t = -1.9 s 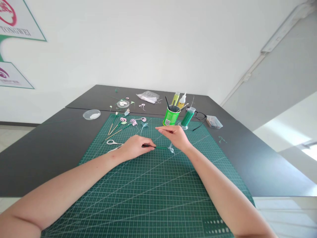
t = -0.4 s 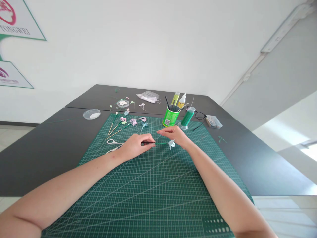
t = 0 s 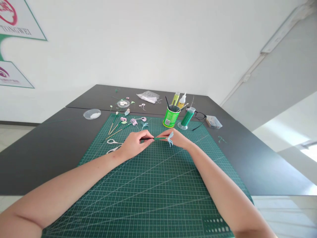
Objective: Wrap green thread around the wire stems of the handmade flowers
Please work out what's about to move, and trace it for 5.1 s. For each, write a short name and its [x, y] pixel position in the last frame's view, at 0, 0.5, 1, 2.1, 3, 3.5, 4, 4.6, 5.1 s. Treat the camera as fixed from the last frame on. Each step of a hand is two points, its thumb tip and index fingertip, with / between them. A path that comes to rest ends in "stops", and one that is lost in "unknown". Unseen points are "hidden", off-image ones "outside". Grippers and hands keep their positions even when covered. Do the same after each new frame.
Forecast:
pale blue flower on a black stem wrapped in green thread: [156, 138] [151, 129] [149, 130] [157, 144] [160, 150] [159, 146] [158, 146] [153, 137] [151, 135]
left hand: [153, 140]/[153, 141] [147, 131]/[149, 130] [147, 133]/[148, 132] [152, 144]/[153, 146] [154, 151]/[154, 151] [153, 147]/[153, 148] [153, 146]/[153, 147] [151, 139]/[151, 137] [153, 139]/[151, 137]
right hand: [157, 140]/[156, 141] [156, 145]/[153, 146] [154, 152]/[152, 154] [159, 131]/[155, 130] [159, 133]/[155, 134] [159, 133]/[156, 134] [159, 134]/[156, 136] [156, 145]/[154, 148] [156, 142]/[153, 145]

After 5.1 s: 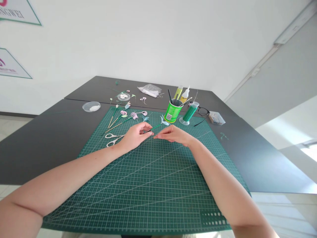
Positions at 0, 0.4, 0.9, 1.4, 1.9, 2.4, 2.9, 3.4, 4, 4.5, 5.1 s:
pale blue flower on a black stem wrapped in green thread: [152, 129] [152, 128] [150, 125] [150, 125] [150, 124] [151, 130] [156, 140] [158, 143] [158, 141] [157, 135] [149, 122]
left hand: [153, 133]/[152, 131] [151, 130]/[153, 131] [150, 126]/[151, 128] [150, 127]/[153, 128] [148, 126]/[151, 129] [150, 133]/[149, 135] [154, 141]/[154, 144] [155, 145]/[155, 146] [155, 143]/[153, 144] [154, 136]/[154, 134] [149, 125]/[148, 125]
right hand: [156, 137]/[153, 139] [156, 136]/[153, 138] [165, 121]/[164, 123] [152, 133]/[148, 130] [155, 133]/[149, 130] [158, 128]/[152, 130] [162, 124]/[156, 124] [162, 123]/[156, 124] [162, 123]/[157, 125] [162, 125]/[158, 126] [158, 132]/[155, 136]

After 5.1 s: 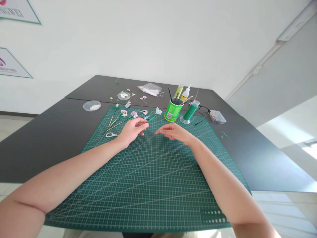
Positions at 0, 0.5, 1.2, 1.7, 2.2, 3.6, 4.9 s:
pale blue flower on a black stem wrapped in green thread: [149, 121] [149, 123] [150, 126] [154, 134] [157, 141] [157, 131] [149, 123]
left hand: [149, 124]/[148, 124] [151, 126]/[149, 126] [151, 129]/[149, 129] [151, 135]/[152, 136] [154, 142]/[155, 143] [154, 133]/[155, 133] [147, 125]/[148, 126]
right hand: [158, 131]/[155, 135] [165, 119]/[165, 118] [153, 131]/[151, 135] [158, 127]/[153, 127] [161, 122]/[156, 121] [159, 129]/[157, 130] [157, 140]/[156, 145]

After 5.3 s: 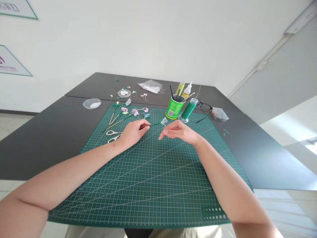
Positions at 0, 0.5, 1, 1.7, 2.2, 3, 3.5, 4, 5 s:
pale blue flower on a black stem wrapped in green thread: [151, 126] [153, 130] [155, 134] [158, 137] [159, 137] [153, 123] [151, 119] [153, 123] [147, 114]
left hand: [149, 126]/[150, 127] [151, 132]/[151, 134] [152, 135]/[152, 137] [155, 138]/[154, 139] [156, 137]/[154, 138] [152, 126]/[153, 124] [151, 123]/[151, 120] [155, 126]/[156, 124] [148, 117]/[151, 118]
right hand: [162, 132]/[160, 140] [163, 128]/[154, 131] [159, 128]/[153, 130] [174, 110]/[156, 124] [179, 106]/[157, 126] [171, 112]/[157, 131] [184, 103]/[164, 121] [159, 121]/[150, 124] [157, 124]/[157, 130]

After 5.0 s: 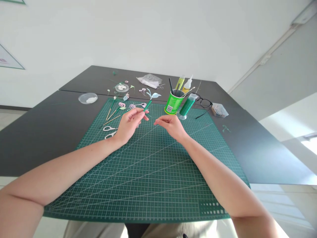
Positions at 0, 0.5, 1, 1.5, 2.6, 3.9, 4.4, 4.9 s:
pale blue flower on a black stem wrapped in green thread: [145, 109] [148, 113] [153, 121] [149, 120] [155, 120] [151, 124] stops
left hand: [146, 113]/[149, 113] [149, 116]/[151, 117] [154, 123]/[156, 125] [150, 123]/[151, 116] [149, 129]/[156, 114] [154, 121]/[159, 128] stops
right hand: [155, 120]/[155, 126] [163, 119]/[159, 115] [152, 118]/[152, 126] [150, 119]/[152, 123] [156, 116]/[160, 120] [154, 118]/[157, 122] stops

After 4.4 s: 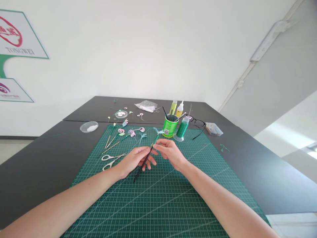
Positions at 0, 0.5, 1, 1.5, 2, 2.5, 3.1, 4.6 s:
pale blue flower on a black stem wrapped in green thread: [150, 151] [151, 150] [151, 149] [150, 148] [147, 145] [151, 154] [156, 160] [148, 142]
left hand: [153, 148]/[158, 155] [153, 147]/[156, 155] [153, 147]/[155, 156] [152, 146]/[152, 155] [148, 146]/[146, 149] [148, 155]/[149, 158] [154, 162]/[153, 164] [151, 146]/[147, 144]
right hand: [152, 145]/[155, 148] [152, 144]/[155, 148] [151, 144]/[155, 148] [150, 146]/[152, 149] [153, 152]/[149, 155] [156, 147]/[151, 147] [157, 142]/[153, 141] [159, 141]/[156, 139]

